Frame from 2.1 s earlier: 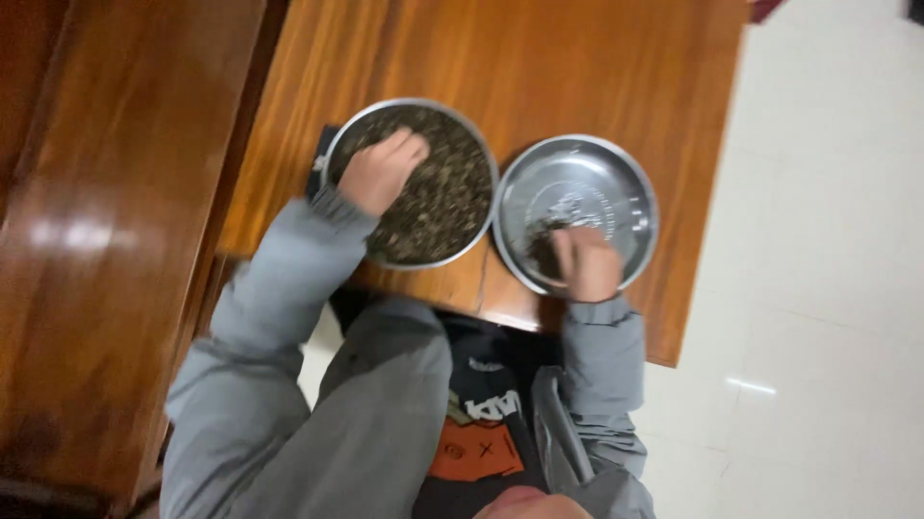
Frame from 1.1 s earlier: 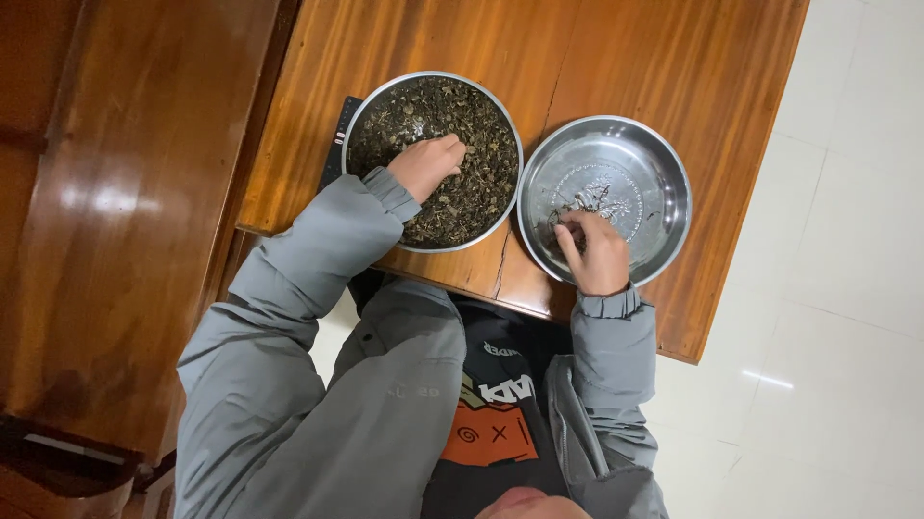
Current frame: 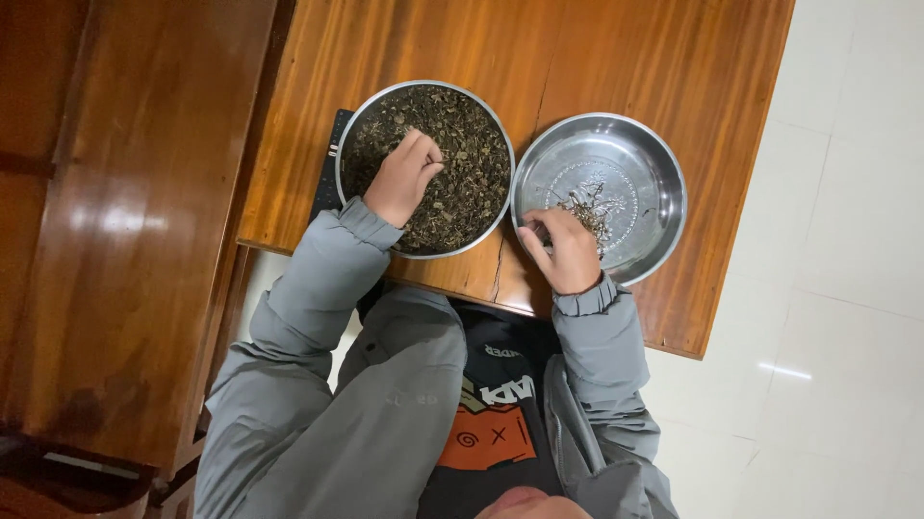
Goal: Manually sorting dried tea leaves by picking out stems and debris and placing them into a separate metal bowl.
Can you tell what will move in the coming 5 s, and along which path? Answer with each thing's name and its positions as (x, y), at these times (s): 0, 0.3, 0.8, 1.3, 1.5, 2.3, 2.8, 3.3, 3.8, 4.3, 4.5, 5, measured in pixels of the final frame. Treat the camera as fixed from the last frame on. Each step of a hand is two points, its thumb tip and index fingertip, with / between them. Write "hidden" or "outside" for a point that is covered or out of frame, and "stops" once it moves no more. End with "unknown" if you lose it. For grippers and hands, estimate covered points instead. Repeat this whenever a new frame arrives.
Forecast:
small dried tea stem: (435, 160) (444, 160) (445, 160) (442, 155) (442, 157) (452, 187) (453, 187) (461, 193) (558, 213) (579, 222) hidden hidden
left hand: (438, 159)/(435, 158) (441, 159)/(442, 151) (442, 161)/(448, 156) (438, 158)/(442, 161) (440, 158)/(442, 164) (447, 189)/(451, 196) (446, 189)/(450, 194) (454, 195)/(456, 194) (553, 216)/(549, 212) (574, 224)/(567, 221) (547, 229)/(543, 215) (479, 235)/(503, 209)
right hand: (521, 227)/(526, 218) (521, 230)/(525, 220) (519, 231)/(520, 221) (515, 235)/(518, 224) (513, 233)/(516, 222) (445, 240)/(458, 185) (444, 238)/(454, 193) (455, 239)/(467, 188) (566, 219)/(564, 209) (580, 232)/(583, 225) (548, 252)/(556, 241) (531, 266)/(532, 253)

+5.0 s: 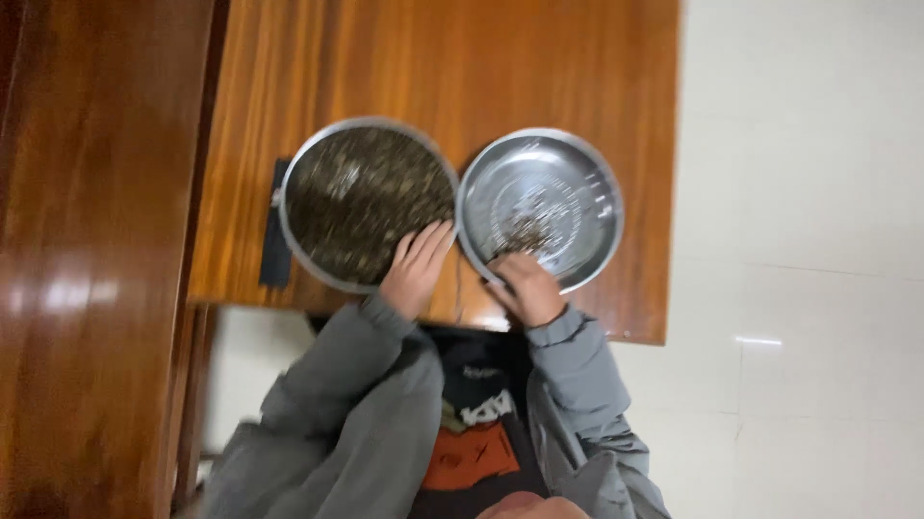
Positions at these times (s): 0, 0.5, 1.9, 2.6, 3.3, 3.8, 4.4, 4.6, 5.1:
left hand: (432, 260)/(450, 233) (453, 261)/(449, 228) (378, 188)/(377, 184) (361, 210)/(360, 207) (376, 211)/(360, 213) (384, 223)/(375, 226) (424, 240)/(422, 235) (402, 219)/(393, 218) (389, 226)/(391, 209)
right hand: (486, 282)/(485, 270) (488, 285)/(488, 271) (482, 277)/(485, 265) (482, 279)/(484, 266) (471, 271)/(473, 259) (453, 256)/(454, 247) (451, 247)/(454, 247) (500, 240)/(502, 241) (522, 241)/(527, 235)

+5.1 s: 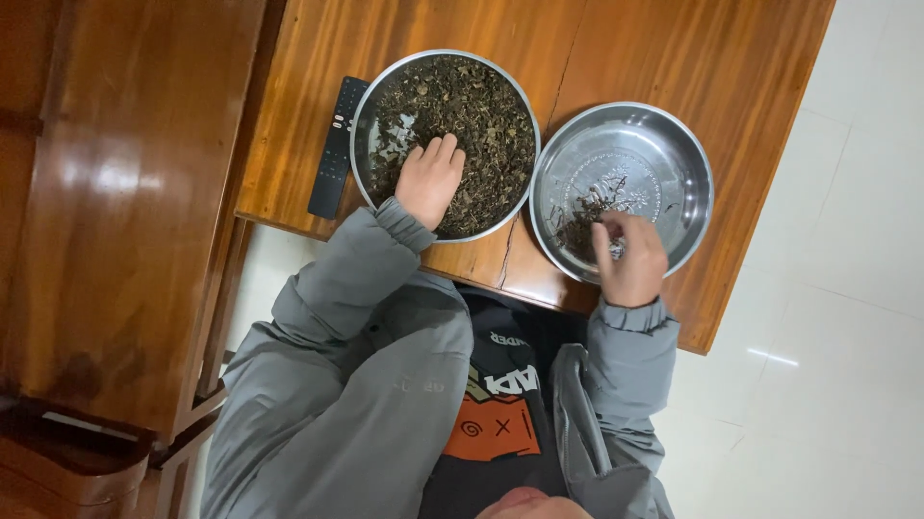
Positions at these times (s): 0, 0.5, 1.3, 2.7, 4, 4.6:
left hand: (448, 173)/(455, 154) (455, 179)/(458, 166) (472, 151)/(471, 165) (474, 158)/(467, 159) (435, 214)/(410, 154) (433, 162)/(437, 137)
right hand: (597, 222)/(605, 217) (551, 220)/(556, 211) (561, 221)/(561, 222) (546, 214)/(552, 215) (599, 215)/(605, 216) (587, 221)/(593, 219)

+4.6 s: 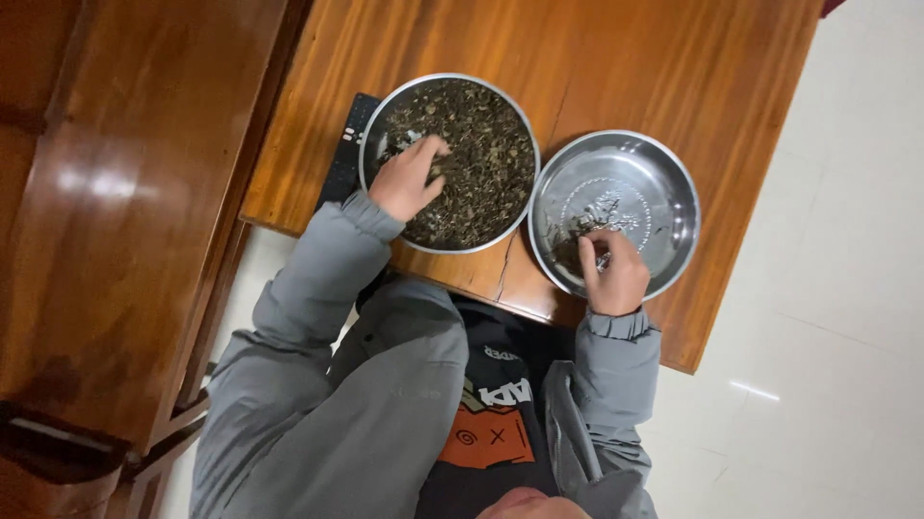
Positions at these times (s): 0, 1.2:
left hand: (437, 178)/(442, 155) (447, 166)/(462, 165)

